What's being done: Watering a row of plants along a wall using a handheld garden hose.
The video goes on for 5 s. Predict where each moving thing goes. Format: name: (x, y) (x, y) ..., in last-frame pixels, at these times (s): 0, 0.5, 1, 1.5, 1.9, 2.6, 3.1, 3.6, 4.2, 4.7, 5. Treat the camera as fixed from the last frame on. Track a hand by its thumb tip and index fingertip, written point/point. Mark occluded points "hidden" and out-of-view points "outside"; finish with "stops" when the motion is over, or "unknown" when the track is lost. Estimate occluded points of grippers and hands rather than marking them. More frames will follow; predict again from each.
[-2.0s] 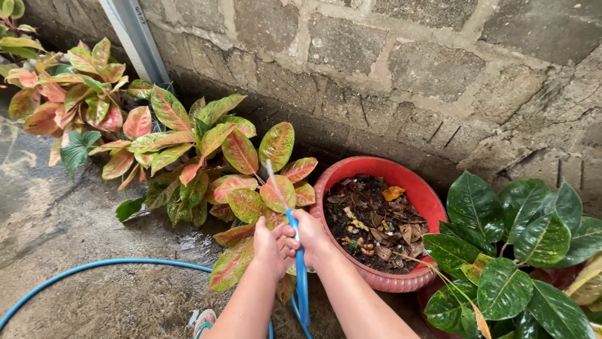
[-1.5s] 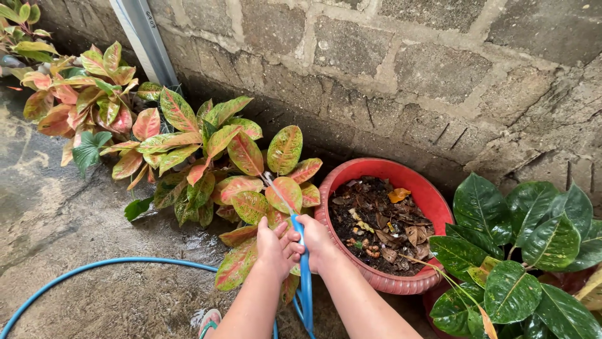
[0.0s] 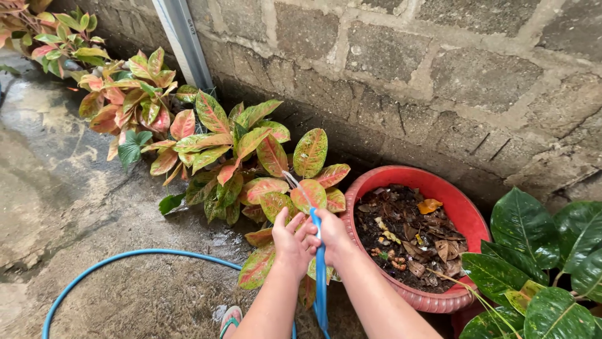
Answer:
blue garden hose: (321, 254) (323, 242) (327, 240) (334, 239) (341, 225) (338, 226) (340, 220) (343, 222) (345, 232) (336, 231) (337, 232)
left hand: (284, 207)/(306, 213) (275, 199)/(306, 198) (276, 198)/(307, 198) (284, 199)/(312, 201) (291, 185)/(304, 194) (310, 184)/(315, 199) (324, 189)/(349, 227) (318, 191)/(348, 225) (323, 191)/(344, 228) (321, 204)/(349, 236) (320, 205)/(348, 237)
right hand: (316, 208)/(312, 220) (317, 194)/(314, 204) (321, 193)/(322, 208) (326, 196)/(325, 207) (325, 179)/(326, 191) (327, 182)/(328, 188) (327, 175)/(327, 180) (326, 175)/(320, 189) (322, 186)/(323, 195) (319, 194)/(322, 205) (320, 193)/(323, 205)

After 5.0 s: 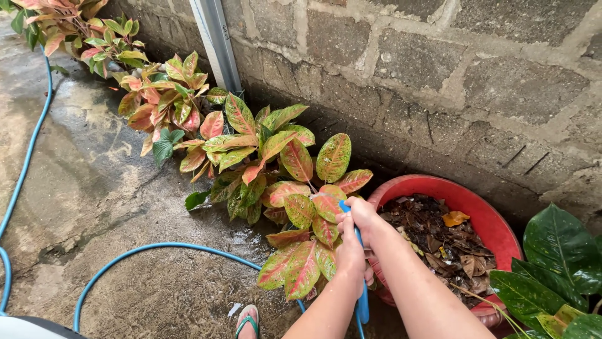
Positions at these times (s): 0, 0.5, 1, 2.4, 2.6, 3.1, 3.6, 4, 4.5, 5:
blue garden hose: (359, 241) (363, 244) (363, 245) (363, 248) stops
left hand: (344, 212)/(371, 247) (349, 214)/(371, 248) (349, 220)/(375, 251) (346, 224)/(374, 257) (347, 223)/(375, 256) (347, 224)/(376, 257) stops
right hand: (344, 201)/(346, 213) (352, 202)/(350, 211) (352, 205)/(350, 213) (350, 210)/(349, 216) stops

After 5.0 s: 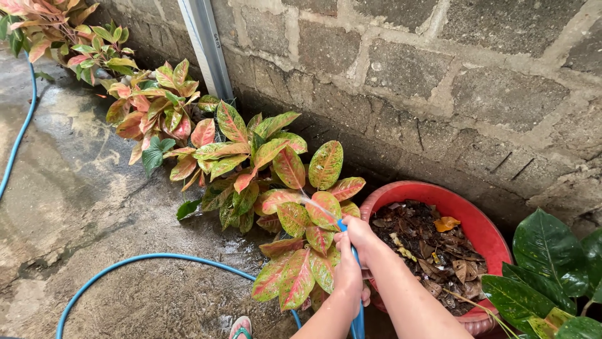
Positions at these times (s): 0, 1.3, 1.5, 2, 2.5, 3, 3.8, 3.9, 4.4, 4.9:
blue garden hose: (357, 257) (364, 270) (362, 272) (353, 269) (348, 260) (344, 257) (343, 257) (342, 257) (340, 254) (341, 252)
left hand: (340, 234)/(370, 265) (348, 245)/(378, 278) (346, 247)/(377, 280) (338, 245)/(369, 276) (331, 233)/(361, 263) (325, 225)/(356, 234) (322, 225)/(356, 240) (321, 226)/(355, 236) (318, 220)/(348, 248) (320, 220)/(349, 247)
right hand: (344, 219)/(340, 226) (351, 232)/(350, 240) (349, 234)/(348, 241) (343, 232)/(340, 240) (336, 221)/(331, 225) (333, 215)/(326, 221) stops

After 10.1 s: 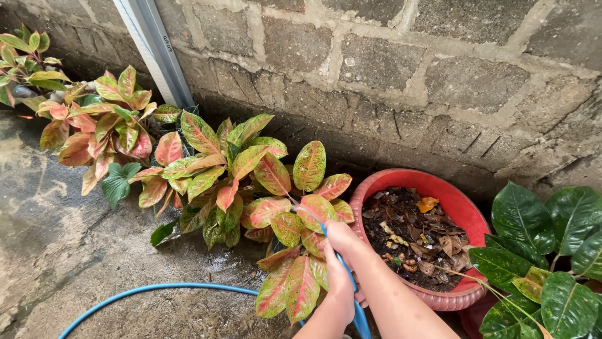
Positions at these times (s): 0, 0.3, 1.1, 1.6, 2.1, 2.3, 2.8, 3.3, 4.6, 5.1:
left hand: (324, 239)/(355, 258) (324, 238)/(358, 261) (323, 239)/(355, 257) (322, 275)/(357, 299) (325, 233)/(360, 260) (325, 232)/(359, 262) (324, 233)/(361, 261) (323, 232)/(358, 261) (324, 259)/(359, 292) unknown

